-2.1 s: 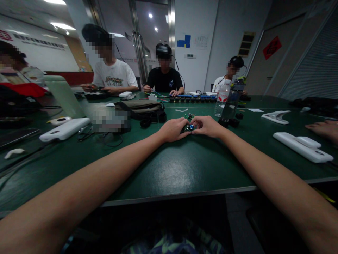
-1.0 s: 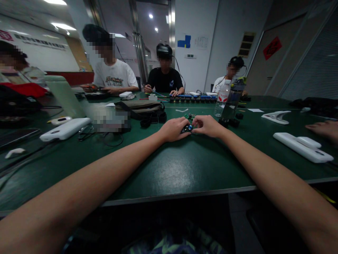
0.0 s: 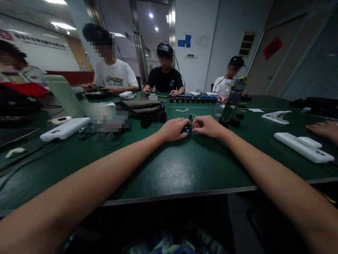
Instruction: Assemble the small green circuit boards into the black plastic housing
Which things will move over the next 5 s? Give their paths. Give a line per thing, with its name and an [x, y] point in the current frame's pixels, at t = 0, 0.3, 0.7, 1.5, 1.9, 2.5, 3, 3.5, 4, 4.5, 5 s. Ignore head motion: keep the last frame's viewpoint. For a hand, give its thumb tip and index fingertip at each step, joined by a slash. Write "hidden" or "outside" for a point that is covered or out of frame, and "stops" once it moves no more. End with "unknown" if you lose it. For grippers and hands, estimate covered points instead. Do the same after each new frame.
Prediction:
small green circuit board with blue USB port: [187, 131] [187, 131] [191, 130] [194, 131] [194, 129] [196, 126] [199, 123] [198, 124] [197, 125] [197, 126] [197, 128]
left hand: [187, 132]/[189, 126] [186, 133]/[188, 127] [187, 133]/[187, 125] [187, 132]/[188, 125] [187, 132]/[187, 125] [184, 128]/[184, 121] stops
right hand: [193, 131]/[193, 128] [191, 130]/[192, 130] [194, 127]/[195, 127] [195, 129]/[194, 127] [195, 127]/[194, 126] [196, 125]/[195, 124] [200, 123]/[198, 122] [200, 123]/[198, 123] [201, 123]/[197, 123] [200, 124]/[196, 124] [198, 125]/[196, 125]

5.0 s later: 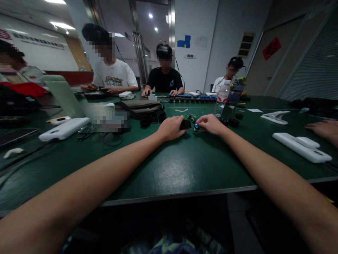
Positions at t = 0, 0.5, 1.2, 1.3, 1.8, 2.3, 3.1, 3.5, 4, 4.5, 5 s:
small green circuit board with blue USB port: [196, 128] [194, 132] [193, 130] [193, 130] [192, 124] [192, 122] hidden hidden hidden hidden hidden
right hand: [198, 125]/[195, 125] [198, 126]/[196, 126] [196, 135]/[192, 129] [196, 134]/[193, 129] [194, 128]/[193, 124] [193, 125]/[194, 120] [191, 126]/[193, 122] stops

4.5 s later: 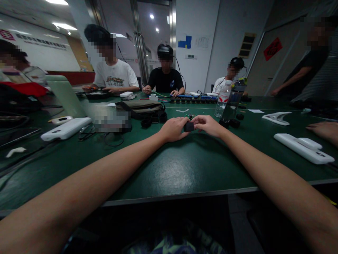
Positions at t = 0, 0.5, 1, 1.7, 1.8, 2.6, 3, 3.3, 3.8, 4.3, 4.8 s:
right hand: [194, 128]/[191, 124] [193, 128]/[191, 124] [192, 128]/[191, 124] [190, 123]/[195, 123] [189, 124]/[194, 124] [191, 124]/[190, 124] [204, 123]/[203, 124] [202, 130]/[201, 129] [202, 130]/[197, 128] [204, 130]/[196, 126] [202, 126]/[196, 123]

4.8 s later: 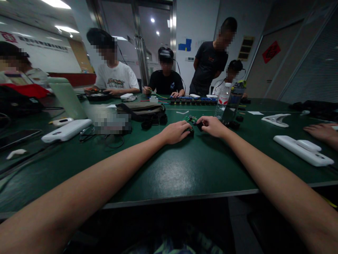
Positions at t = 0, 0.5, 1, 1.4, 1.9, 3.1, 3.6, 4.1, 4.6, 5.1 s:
black plastic housing lid: [200, 126] [196, 123] [192, 126] [191, 127] stops
left hand: [190, 133]/[191, 131] [190, 134]/[188, 127] [191, 133]/[190, 127] [190, 131]/[190, 129] [189, 132]/[188, 128] [191, 129]/[187, 127] [191, 129]/[192, 122] [189, 130]/[188, 127] stops
right hand: [202, 128]/[196, 125] [198, 123]/[196, 121] [194, 128]/[195, 126] [193, 129]/[195, 128] [197, 127]/[193, 127] [195, 123]/[192, 123] [193, 125]/[190, 121] [192, 131]/[191, 128] stops

